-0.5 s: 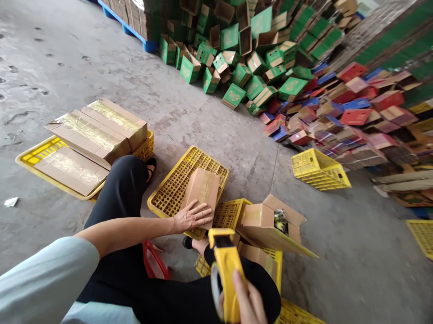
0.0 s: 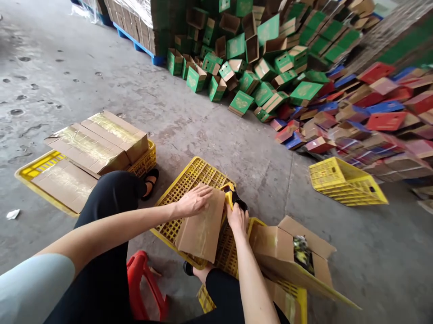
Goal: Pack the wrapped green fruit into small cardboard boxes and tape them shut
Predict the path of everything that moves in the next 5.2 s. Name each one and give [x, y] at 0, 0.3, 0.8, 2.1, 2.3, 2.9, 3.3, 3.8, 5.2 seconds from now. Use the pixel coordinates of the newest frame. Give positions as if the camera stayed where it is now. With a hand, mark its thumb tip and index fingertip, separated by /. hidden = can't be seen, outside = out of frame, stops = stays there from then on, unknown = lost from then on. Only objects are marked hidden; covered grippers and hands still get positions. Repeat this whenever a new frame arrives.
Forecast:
yellow tape dispenser: [233, 198] [223, 188] [222, 192] stops
small cardboard box: [202, 223] [202, 224] [188, 246] [182, 245] [185, 249] [168, 238] [170, 238] stops
left hand: [208, 206]/[214, 196] [217, 197]/[215, 189] [179, 200]/[172, 202] [173, 210]/[167, 212] [168, 206]/[167, 215] [166, 211]/[172, 191] [166, 213]/[172, 193] stops
right hand: [229, 204]/[231, 205] [223, 199]/[219, 196] [169, 214]/[180, 202] unknown

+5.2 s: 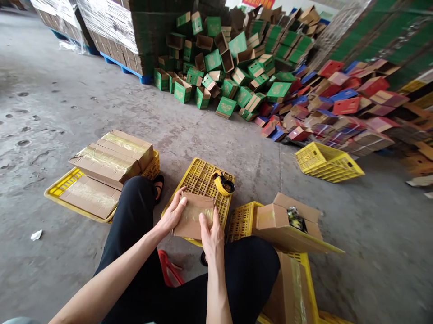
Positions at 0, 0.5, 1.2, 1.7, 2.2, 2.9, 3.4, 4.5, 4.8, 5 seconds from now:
small cardboard box: [194, 217] [195, 217] [212, 224] [204, 225] [202, 222] [200, 221] [203, 226] [202, 218] [200, 217] [197, 214]
left hand: [186, 196]/[186, 187] [187, 196]/[186, 187] [189, 199]/[192, 203] [189, 222]/[191, 207] [191, 223]/[191, 208] [185, 207]/[180, 200] [180, 206]/[181, 205] [184, 195]/[191, 187] [188, 196]/[188, 184] [190, 196]/[188, 185]
right hand: [204, 212]/[214, 206] [217, 205]/[206, 203] [206, 223]/[213, 208] [182, 225]/[184, 208] [217, 228]/[224, 219] [231, 218]/[222, 220] [234, 227]/[235, 216] [176, 224]/[191, 200] [175, 221]/[189, 200] [182, 220]/[193, 203]

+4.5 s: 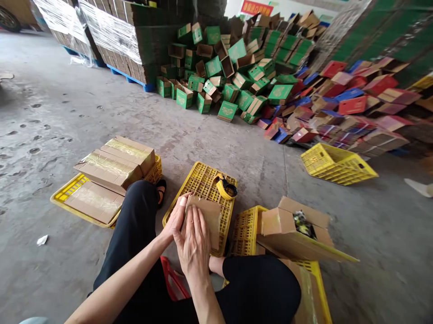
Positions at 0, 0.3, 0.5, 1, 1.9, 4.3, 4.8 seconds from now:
small cardboard box: [202, 223] [199, 222] [196, 219] [192, 221] [194, 219] hidden [196, 224]
right hand: [174, 229]/[190, 204] [173, 225]/[188, 204] [180, 225]/[192, 207] [201, 214]/[214, 206] [164, 233]/[178, 209] unknown

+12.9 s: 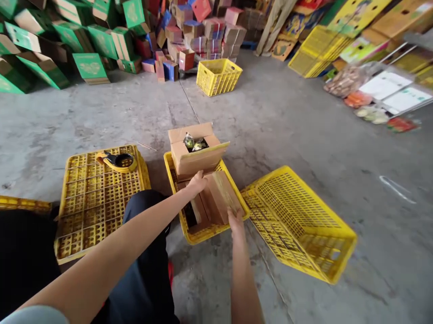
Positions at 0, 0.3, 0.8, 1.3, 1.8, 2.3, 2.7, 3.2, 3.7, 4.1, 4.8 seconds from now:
small cardboard box: [222, 195] [223, 194] [220, 195] [211, 170] [58, 203] [74, 215] [75, 214] [81, 209] [79, 215] [82, 213] [86, 212]
right hand: [228, 205]/[235, 205] [231, 207]/[236, 207] [235, 214]/[237, 215] [259, 207]/[266, 193] [101, 183]/[116, 177] [94, 195]/[109, 185] [71, 221]/[81, 224] [109, 206]/[114, 209] [98, 209]/[78, 203] [113, 196]/[112, 189] [77, 215]/[78, 200]

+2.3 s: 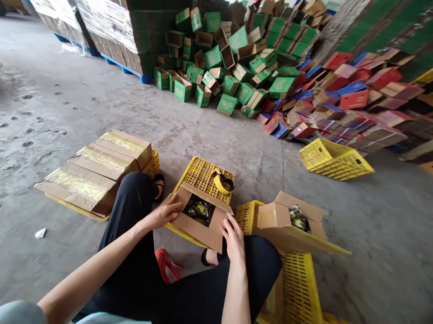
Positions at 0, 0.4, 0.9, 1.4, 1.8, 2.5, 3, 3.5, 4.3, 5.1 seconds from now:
left hand: [177, 214]/[181, 208] [178, 222]/[194, 210] [185, 205]/[185, 192] [188, 204]/[193, 185] [182, 200]/[193, 183] [181, 197]/[190, 183] [179, 197]/[187, 181] [179, 198]/[187, 181] [182, 194]/[186, 183] [185, 193]/[185, 181]
right hand: [224, 219]/[226, 213] [201, 222]/[199, 226] [220, 230]/[218, 232] [204, 219]/[196, 204] [220, 220]/[218, 212] [192, 212]/[195, 201] [190, 207]/[185, 193] [202, 192]/[196, 190] [187, 204]/[181, 196] [193, 208]/[189, 203]

